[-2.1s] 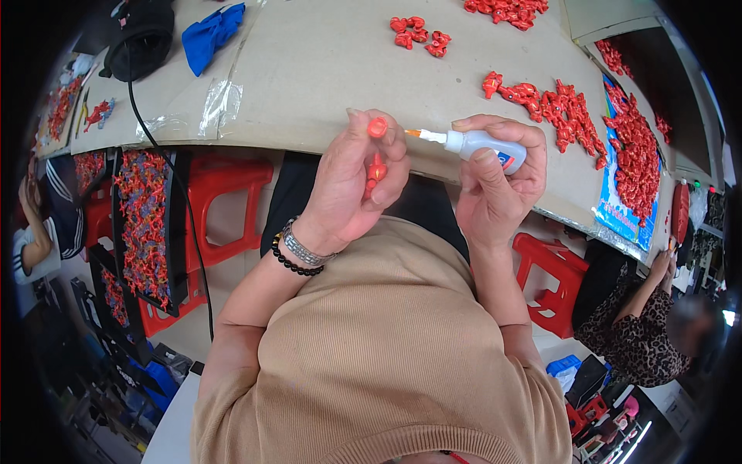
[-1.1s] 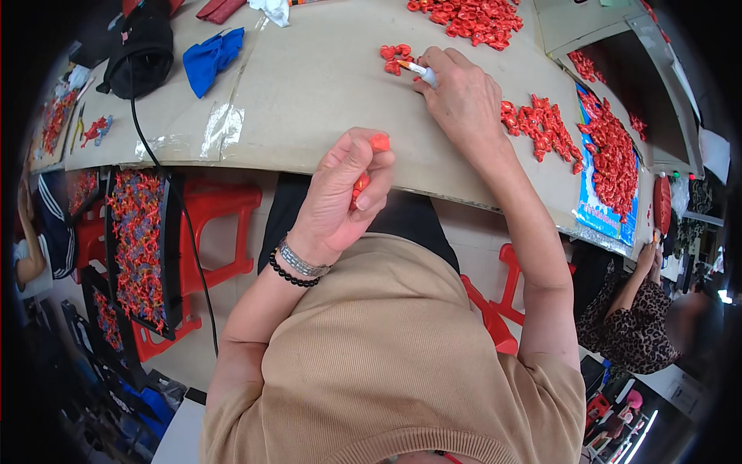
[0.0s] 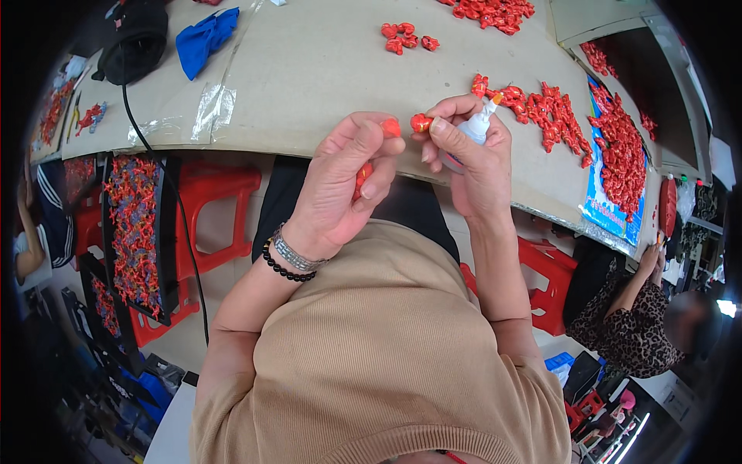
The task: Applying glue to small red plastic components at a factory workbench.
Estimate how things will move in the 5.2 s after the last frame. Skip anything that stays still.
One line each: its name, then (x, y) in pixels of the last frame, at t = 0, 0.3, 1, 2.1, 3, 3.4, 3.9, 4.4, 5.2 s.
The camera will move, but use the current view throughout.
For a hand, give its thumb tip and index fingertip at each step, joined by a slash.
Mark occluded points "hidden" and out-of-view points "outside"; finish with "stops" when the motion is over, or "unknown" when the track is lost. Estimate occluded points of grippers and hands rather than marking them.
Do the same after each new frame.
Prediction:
white glue bottle with orange nozzle: (471, 131) (475, 135) (492, 140) (469, 135) (474, 153) (477, 152) (504, 147) (493, 147) (512, 129)
small red plastic head piece: (391, 128) (394, 127) (393, 125) (404, 139) (410, 147) (407, 139) (452, 135) (456, 126) (453, 120)
red plastic body piece with gold marks: (422, 123) (418, 123) (433, 122) (418, 139) (427, 147) (432, 135) (462, 131) (450, 132) (468, 117)
handful of small red plastic pieces: (363, 176) (364, 178) (364, 177) (376, 181) (369, 164) (366, 156) hidden hidden hidden
left hand: (367, 122)/(387, 122) (373, 125)/(389, 122) (368, 121)/(393, 118) (390, 133)/(389, 146) (405, 148)/(402, 144) (408, 147)/(402, 125) (443, 145)/(437, 139) (454, 140)/(442, 133) (446, 138)/(429, 107)
right hand: (435, 117)/(434, 115) (429, 131)/(437, 122) (445, 126)/(446, 113) (427, 126)/(431, 135) (428, 140)/(435, 139) (427, 139)/(436, 126) (466, 135)/(471, 135) (454, 128)/(459, 129) (478, 114)/(477, 107)

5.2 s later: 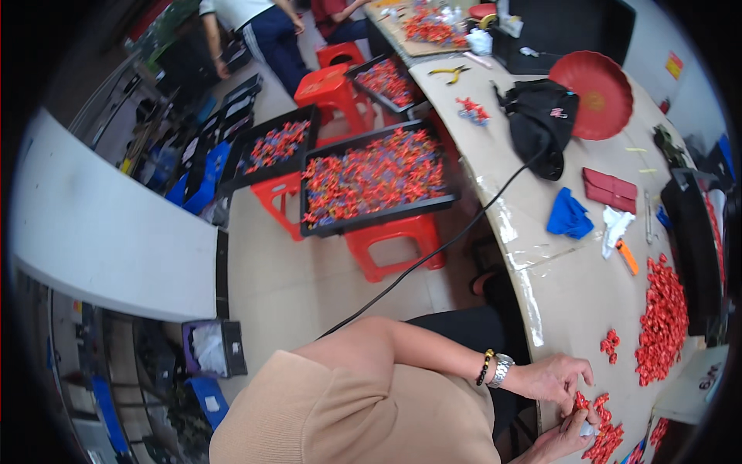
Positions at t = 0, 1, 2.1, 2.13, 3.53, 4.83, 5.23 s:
white glue bottle with orange nozzle: (587, 429) (597, 438) (580, 422) (583, 421) (568, 419) stops
small red plastic head piece: (579, 400) (590, 386) stops
left hand: (570, 405)/(581, 386) (575, 375)/(573, 380) (571, 381)/(567, 388) (572, 372)/(570, 378) (567, 359)/(563, 379) (563, 361)/(561, 381) (568, 367)/(567, 380)
right hand: (586, 408)/(589, 404) (599, 414)/(604, 411) (569, 408)/(589, 403) (572, 407)/(596, 401) (563, 421)/(577, 417) (561, 425)/(576, 420) (561, 424)/(575, 424)

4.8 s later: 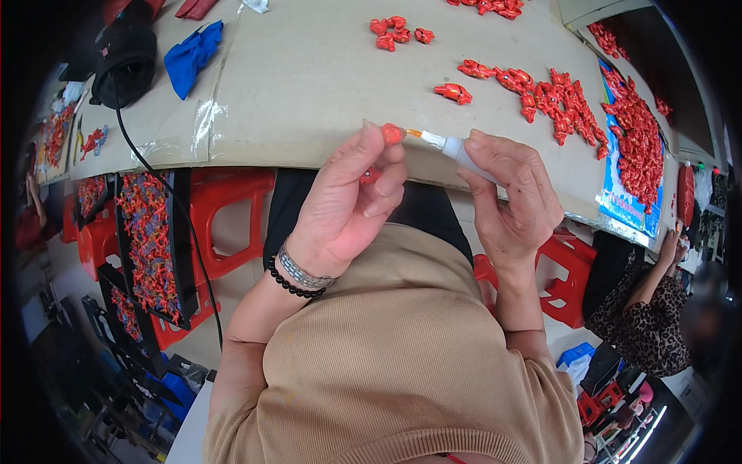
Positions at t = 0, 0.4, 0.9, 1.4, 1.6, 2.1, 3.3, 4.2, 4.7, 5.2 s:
white glue bottle with orange nozzle: (470, 157) (472, 157) (473, 158) (475, 159) (475, 159) (475, 163) (498, 134) (456, 157) stops
small red plastic head piece: (392, 135) (392, 132) (391, 131) (394, 132) (391, 132) (389, 131) (381, 124) (358, 139) (364, 144) (369, 148)
left hand: (359, 123)/(391, 138) (366, 124)/(396, 128) (368, 127)/(393, 125) (384, 136)/(388, 116) (385, 138)/(385, 115) (386, 142)/(378, 116) (362, 123)/(378, 118) (330, 109)/(360, 158) (337, 110)/(362, 162) (341, 112)/(366, 161)
right hand: (474, 164)/(476, 144) (472, 165)/(483, 149) (472, 166)/(482, 148) (474, 167)/(486, 151) (473, 168)/(485, 152) (475, 171)/(487, 154) (477, 148)/(501, 117) (443, 170)/(458, 143) (451, 169)/(462, 144) (445, 169)/(457, 145)

